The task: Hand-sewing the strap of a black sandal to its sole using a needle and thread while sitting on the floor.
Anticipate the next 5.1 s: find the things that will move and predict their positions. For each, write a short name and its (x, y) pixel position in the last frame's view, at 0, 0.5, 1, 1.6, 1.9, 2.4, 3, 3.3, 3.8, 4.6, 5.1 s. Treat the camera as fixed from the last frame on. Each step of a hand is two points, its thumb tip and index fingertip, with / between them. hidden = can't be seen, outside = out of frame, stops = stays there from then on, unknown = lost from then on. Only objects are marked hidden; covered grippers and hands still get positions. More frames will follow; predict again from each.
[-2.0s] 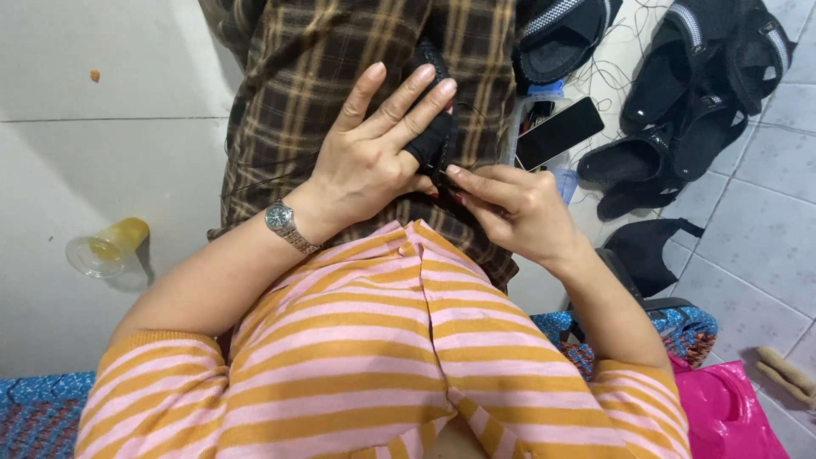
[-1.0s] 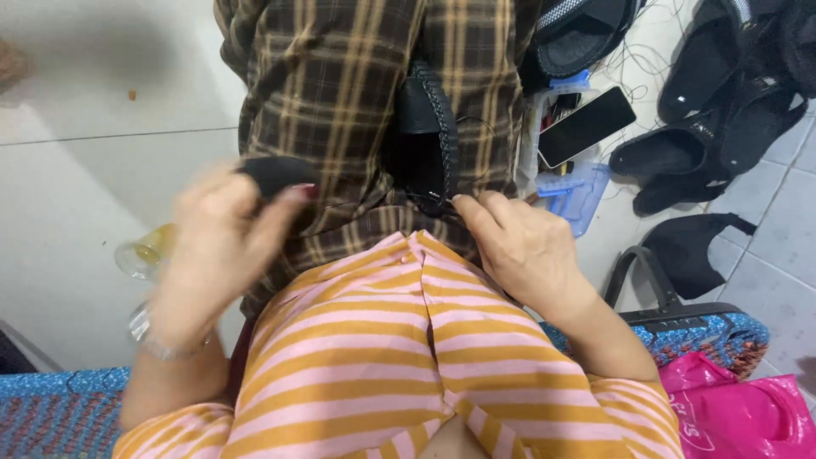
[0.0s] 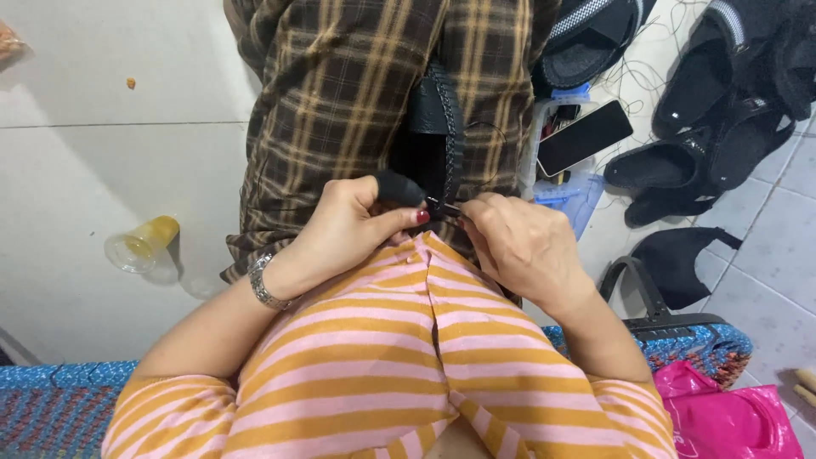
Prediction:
black sandal with stitched sole: (431, 138) (438, 136) (437, 135) (439, 135) (437, 138) (437, 144) (441, 141) (442, 92) (438, 119) (442, 87) (453, 107)
sewing awl with hooked needle: (462, 212) (525, 255) (514, 257) (494, 250) (514, 253) (475, 258) (516, 186) (477, 183) (494, 217) (482, 174) (496, 194)
black sewing thread: (436, 208) (469, 233) (461, 223) (455, 214) (462, 223) (433, 221) (438, 219) (441, 219) (445, 217) (407, 193) (377, 173)
left hand: (417, 222)/(422, 200) (426, 218)/(439, 180) (439, 211)/(435, 168) (437, 212)/(431, 162) (441, 214)/(435, 174) (424, 209)/(411, 214) (425, 217)/(398, 181) (460, 202)/(429, 186) (418, 182)/(391, 204) (452, 202)/(436, 180) (316, 141)/(310, 140)
right hand: (470, 214)/(466, 206) (530, 269)/(517, 232) (475, 265)/(477, 264) (452, 258)/(464, 240) (481, 246)/(486, 258) (444, 248)/(430, 234) (502, 158)/(520, 106) (469, 137)/(459, 91) (452, 203)/(455, 215) (450, 154)/(461, 108) (507, 307)/(467, 286)

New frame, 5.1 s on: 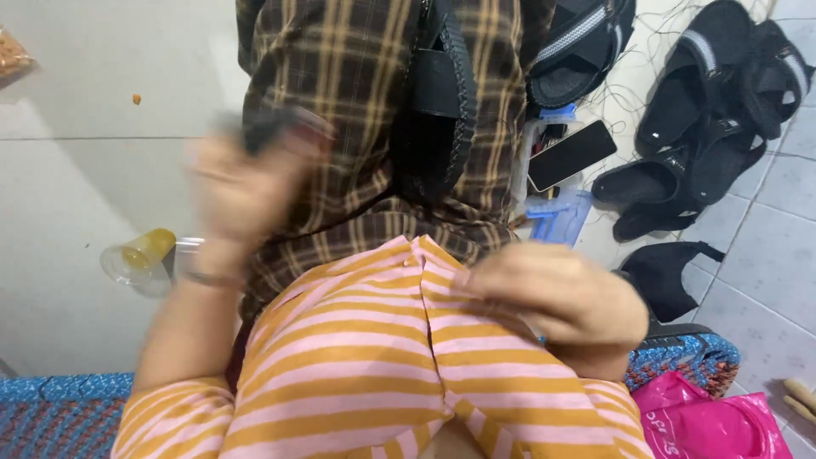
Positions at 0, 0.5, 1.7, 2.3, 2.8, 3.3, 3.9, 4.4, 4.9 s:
black sandal with stitched sole: (435, 105) (435, 105) (458, 86) (439, 85) (443, 99) (447, 103) (448, 100) (448, 99) (433, 93)
sewing awl with hooked needle: (480, 186) (493, 205) (489, 192) (471, 188) (472, 191) (528, 242) (522, 218) (511, 227) (501, 217)
black sewing thread: (363, 163) hidden hidden hidden (442, 188) (476, 215) (468, 198) (445, 193) (210, 98)
left hand: (305, 134)/(299, 134) (420, 207)/(396, 155) (454, 160)/(462, 107) (438, 200)/(432, 137) (425, 198)/(434, 180) (431, 196)/(438, 164) (450, 185)/(448, 149) (429, 182)/(421, 195) (133, 50)/(106, 63)
right hand: (492, 291)/(452, 271) (491, 221)/(461, 182) (507, 213)/(475, 174) (475, 206)/(470, 179) (479, 198)/(476, 184) (527, 249)/(507, 215) (489, 217)/(496, 211) (481, 221)/(467, 207) unknown

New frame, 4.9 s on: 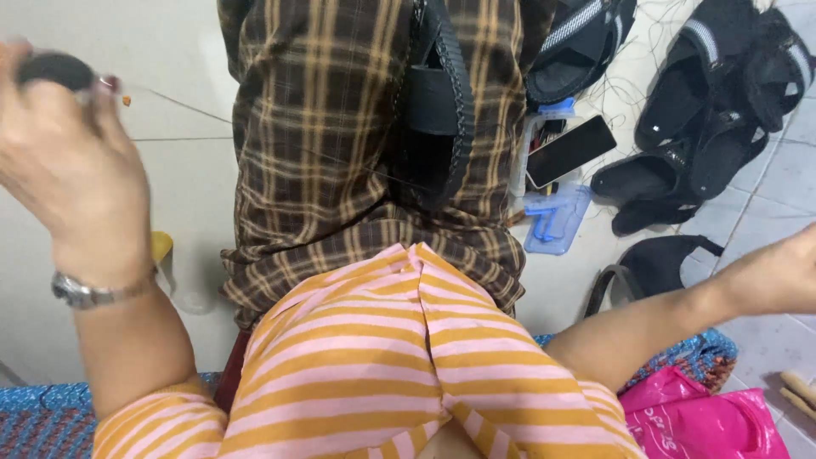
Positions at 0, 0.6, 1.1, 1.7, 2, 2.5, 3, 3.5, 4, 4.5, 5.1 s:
black sandal with stitched sole: (435, 110) (441, 113) (445, 114) (438, 120) (438, 120) (446, 110) (446, 112) (445, 120) (445, 107) (449, 102) (454, 109)
sewing awl with hooked needle: (501, 237) (490, 225) (497, 215) (501, 221) (502, 222) (499, 210) (488, 206) (473, 213) (470, 201) stops
black sewing thread: (210, 116) (447, 205) (444, 192) (329, 161) hidden hidden hidden (436, 216) (440, 193) (450, 196) (446, 197)
left hand: (133, 70)/(106, 84) (421, 204)/(399, 224) (440, 171)/(400, 188) (168, 95)/(148, 99) (417, 227)/(415, 106) (458, 190)/(453, 123) (452, 187)/(460, 116) (421, 235)/(404, 220) (439, 206)/(407, 213) (451, 232)/(425, 205) (428, 212)/(433, 193)

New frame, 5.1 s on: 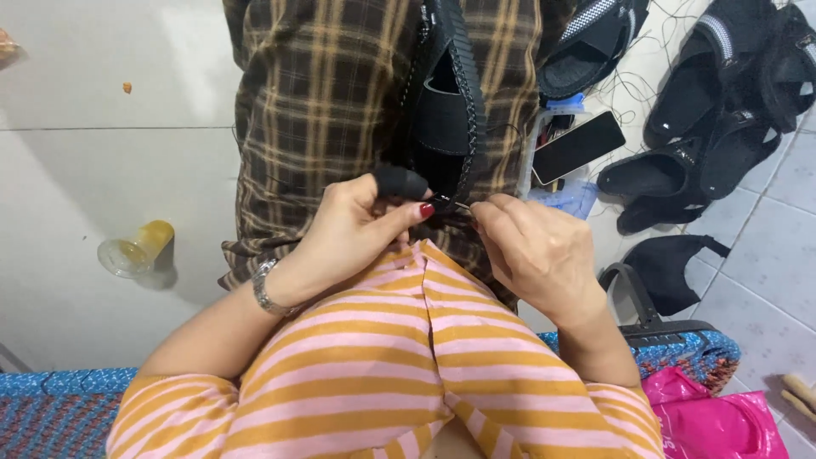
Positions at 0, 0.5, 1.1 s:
sewing awl with hooked needle: (469, 209) (533, 263) (520, 244)
black sewing thread: (441, 203) (472, 237) (467, 227)
left hand: (422, 219)/(427, 198) (428, 219)/(443, 194) (442, 209)/(434, 187)
right hand: (484, 214)/(472, 202) (527, 273)/(513, 235) (488, 237)/(493, 240)

